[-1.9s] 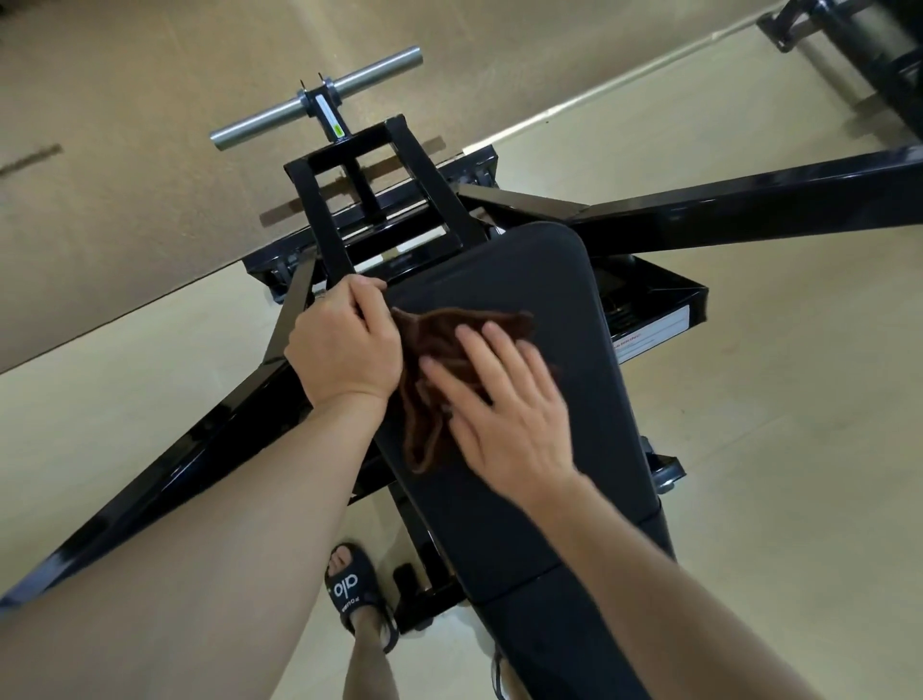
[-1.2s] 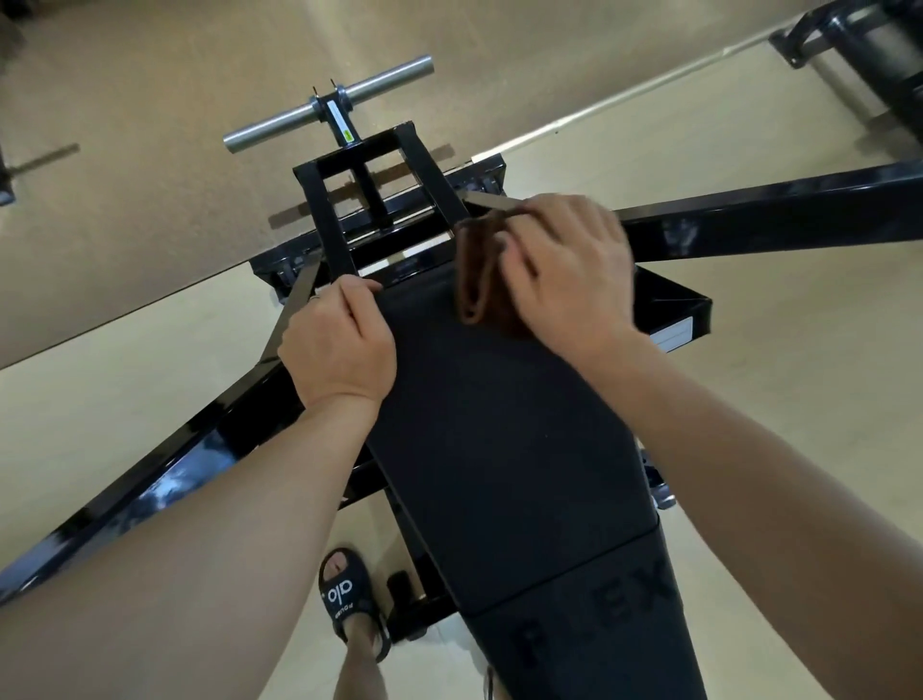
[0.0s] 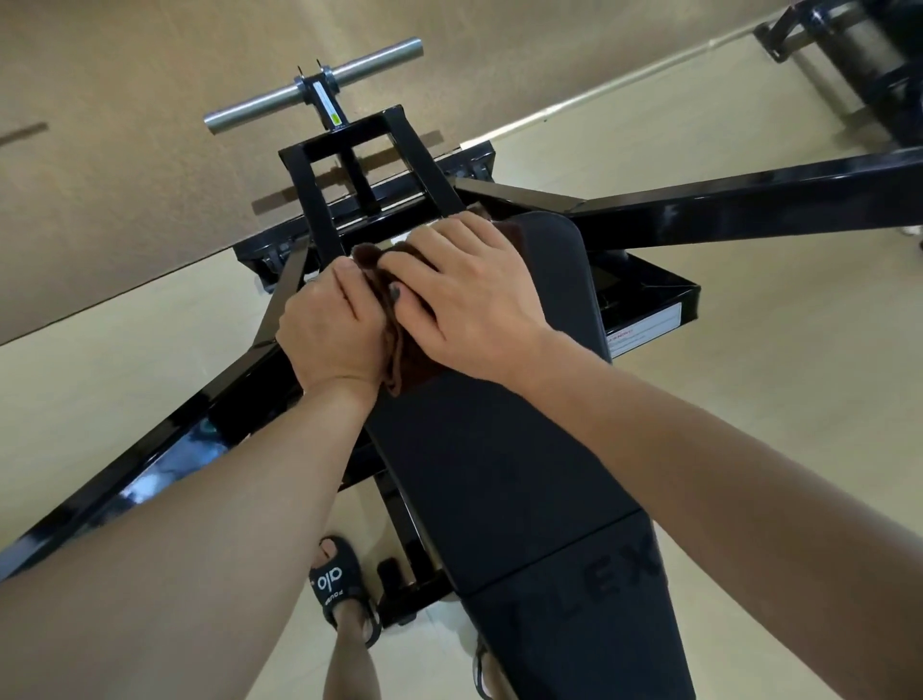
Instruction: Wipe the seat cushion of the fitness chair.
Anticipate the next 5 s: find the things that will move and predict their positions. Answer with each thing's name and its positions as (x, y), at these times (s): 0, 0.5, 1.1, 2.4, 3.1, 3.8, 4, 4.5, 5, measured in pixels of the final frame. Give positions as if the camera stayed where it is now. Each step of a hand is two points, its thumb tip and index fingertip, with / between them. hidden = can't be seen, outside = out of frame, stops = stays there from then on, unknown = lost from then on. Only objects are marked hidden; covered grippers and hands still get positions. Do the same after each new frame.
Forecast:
brown cleaning cloth: (425, 296) (519, 262) (409, 352) (591, 443) (517, 536) (588, 547) (572, 567) (624, 558) (627, 550)
left hand: (337, 261)/(361, 294) (336, 259)/(376, 267) (380, 261)/(402, 303) (478, 427)/(506, 366) (478, 429)/(506, 367) (479, 430)/(510, 372) (489, 437)/(517, 377) (534, 525)/(580, 484) (532, 521)/(578, 482)
right hand: (397, 272)/(392, 258) (538, 268)/(554, 222) (340, 367)/(368, 322) (594, 451)/(625, 424) (502, 556)/(539, 534) (614, 568)/(632, 550) (568, 584)/(597, 568) (615, 569)/(639, 551) (625, 569)/(650, 553)

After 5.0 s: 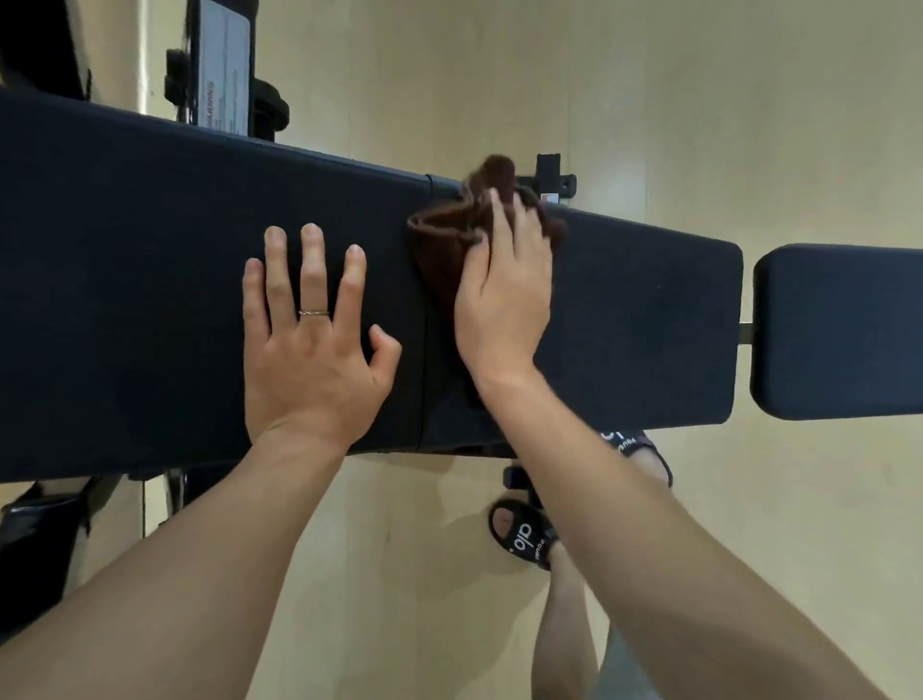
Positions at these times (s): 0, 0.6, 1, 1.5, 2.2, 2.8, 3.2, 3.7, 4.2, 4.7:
brown cleaning cloth: (476, 231) (542, 312) (560, 265) (577, 236) (672, 253) (616, 356) (692, 371) (691, 368) (600, 244) (726, 314)
left hand: (368, 325)/(342, 247) (371, 327)/(341, 248) (500, 317)/(484, 245) (500, 317)/(482, 247) (498, 314)/(477, 246) (499, 315)/(481, 247) stops
right hand: (488, 244)/(497, 206) (554, 328)/(562, 290) (592, 263)/(591, 235) (598, 232)/(607, 211) (682, 244)/(679, 237) (604, 367)/(617, 352) (706, 375)/(700, 366) (711, 370)/(700, 366) (619, 243)/(612, 222) (744, 313)/(738, 306)

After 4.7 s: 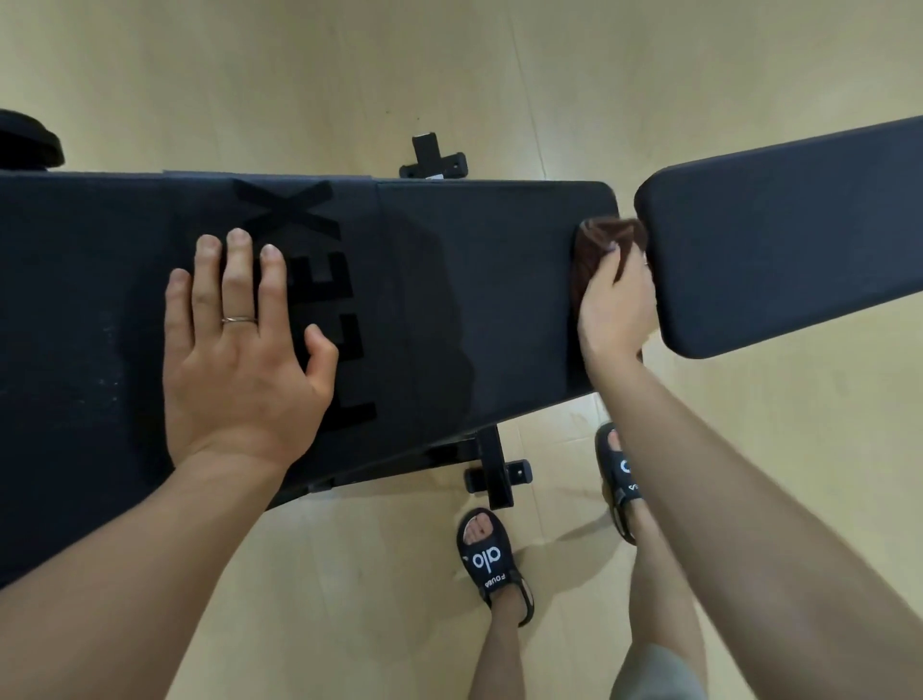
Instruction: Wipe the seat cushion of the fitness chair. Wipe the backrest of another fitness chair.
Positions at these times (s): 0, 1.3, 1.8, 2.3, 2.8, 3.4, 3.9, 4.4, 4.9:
brown cleaning cloth: (606, 260) (419, 210) (575, 346) outside hidden hidden hidden hidden hidden
left hand: (306, 321)/(254, 246) (307, 325)/(253, 250) (311, 330)/(254, 262) outside unknown
right hand: (619, 255)/(618, 248) (434, 214)/(434, 194) (582, 343)/(573, 343) outside unknown

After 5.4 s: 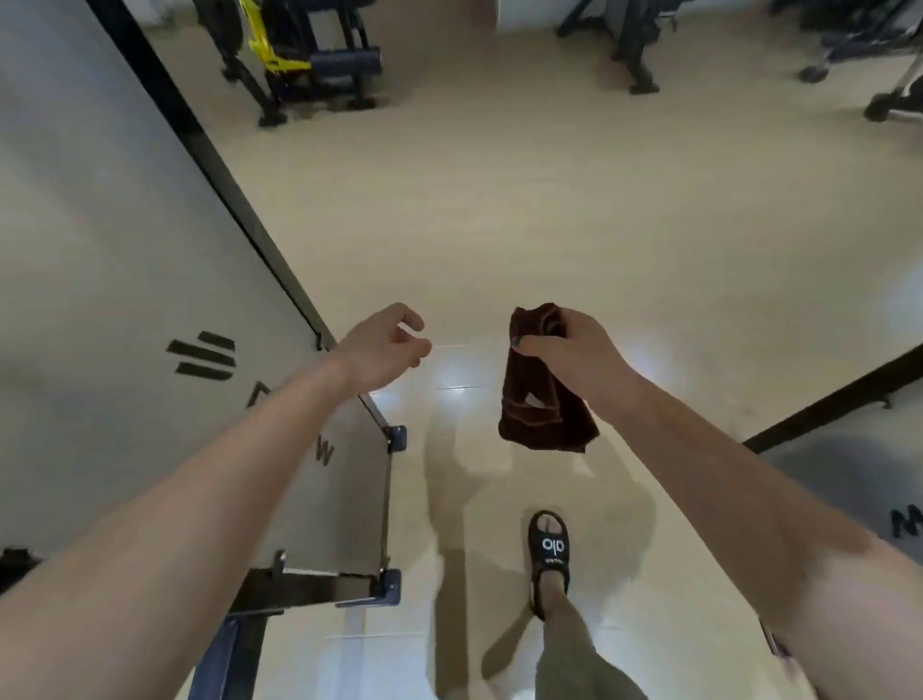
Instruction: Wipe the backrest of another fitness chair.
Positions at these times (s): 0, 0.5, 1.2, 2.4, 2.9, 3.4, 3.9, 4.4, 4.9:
brown cleaning cloth: (542, 382) (423, 191) (250, 107) outside outside outside outside outside outside
left hand: (430, 341)/(424, 331) (350, 174)/(338, 171) (198, 123)/(182, 130) outside outside outside outside outside outside
right hand: (512, 343)/(520, 336) (403, 158)/(410, 159) (237, 93)/(236, 93) outside outside outside outside outside outside

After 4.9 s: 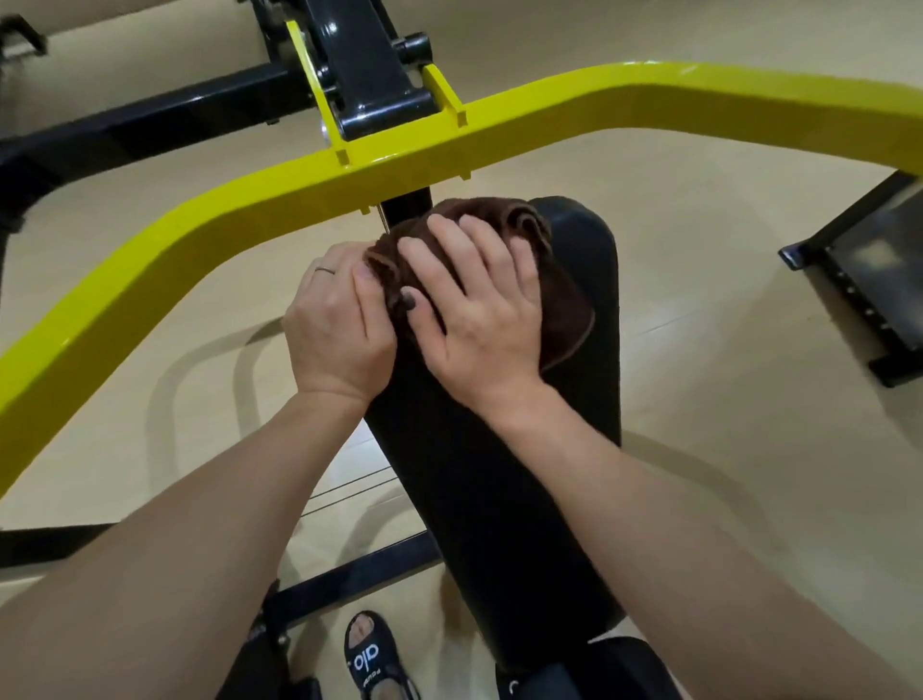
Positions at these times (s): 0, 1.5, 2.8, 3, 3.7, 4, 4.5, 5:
brown cleaning cloth: (483, 281) (437, 377) (537, 365) (520, 267) (577, 358) (593, 401) (580, 391) (442, 424)
left hand: (352, 262)/(373, 260) (341, 258)/(384, 245) (334, 267)/(359, 249) (332, 266)/(359, 251) (326, 267)/(362, 249) stops
right hand: (424, 274)/(424, 237) (379, 408)/(395, 354) (480, 376)/(504, 332) (461, 271)/(474, 212) (582, 330)/(621, 307) (616, 391)/(631, 368) (590, 387)/(621, 360) (397, 456)/(395, 417)

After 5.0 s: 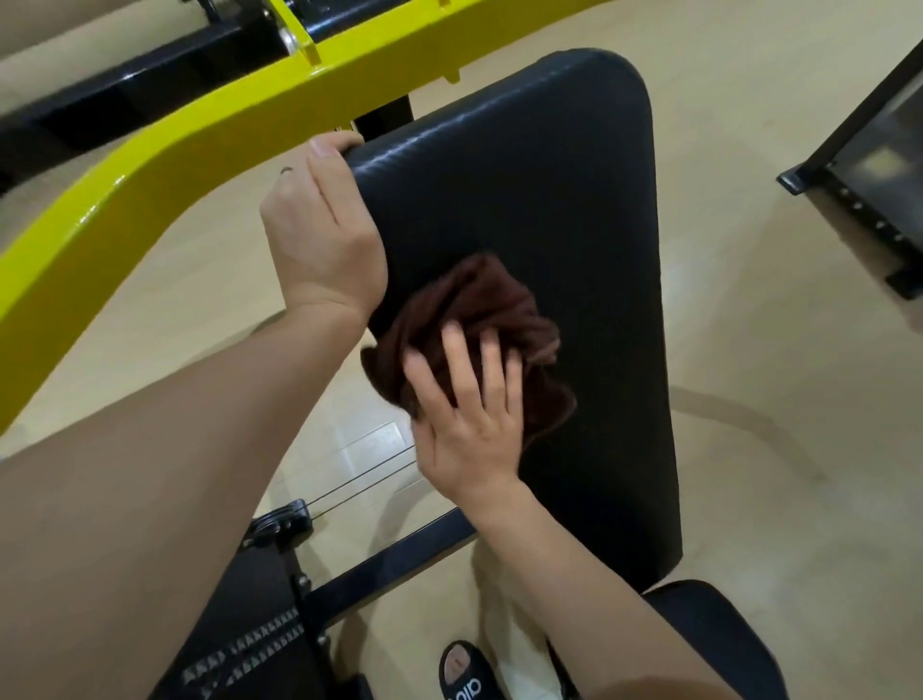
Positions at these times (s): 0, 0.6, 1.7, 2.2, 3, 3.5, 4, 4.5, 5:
brown cleaning cloth: (470, 351) (470, 376) (527, 443) (544, 382) (571, 406) (541, 427) (552, 430) (636, 448) (651, 458)
left hand: (309, 147)/(355, 135) (314, 152)/(362, 146) (347, 298)/(349, 272) (351, 320)/(335, 288) (411, 406)/(396, 368) (418, 407)/(429, 370) (447, 452)/(446, 404) stops
right hand: (424, 394)/(416, 348) (431, 412)/(413, 373) (498, 474)/(485, 442) (514, 410)/(515, 362) (529, 417)/(543, 366) (504, 445)/(502, 399) (526, 446)/(525, 405) (628, 439)/(655, 405) (668, 454)/(690, 428)

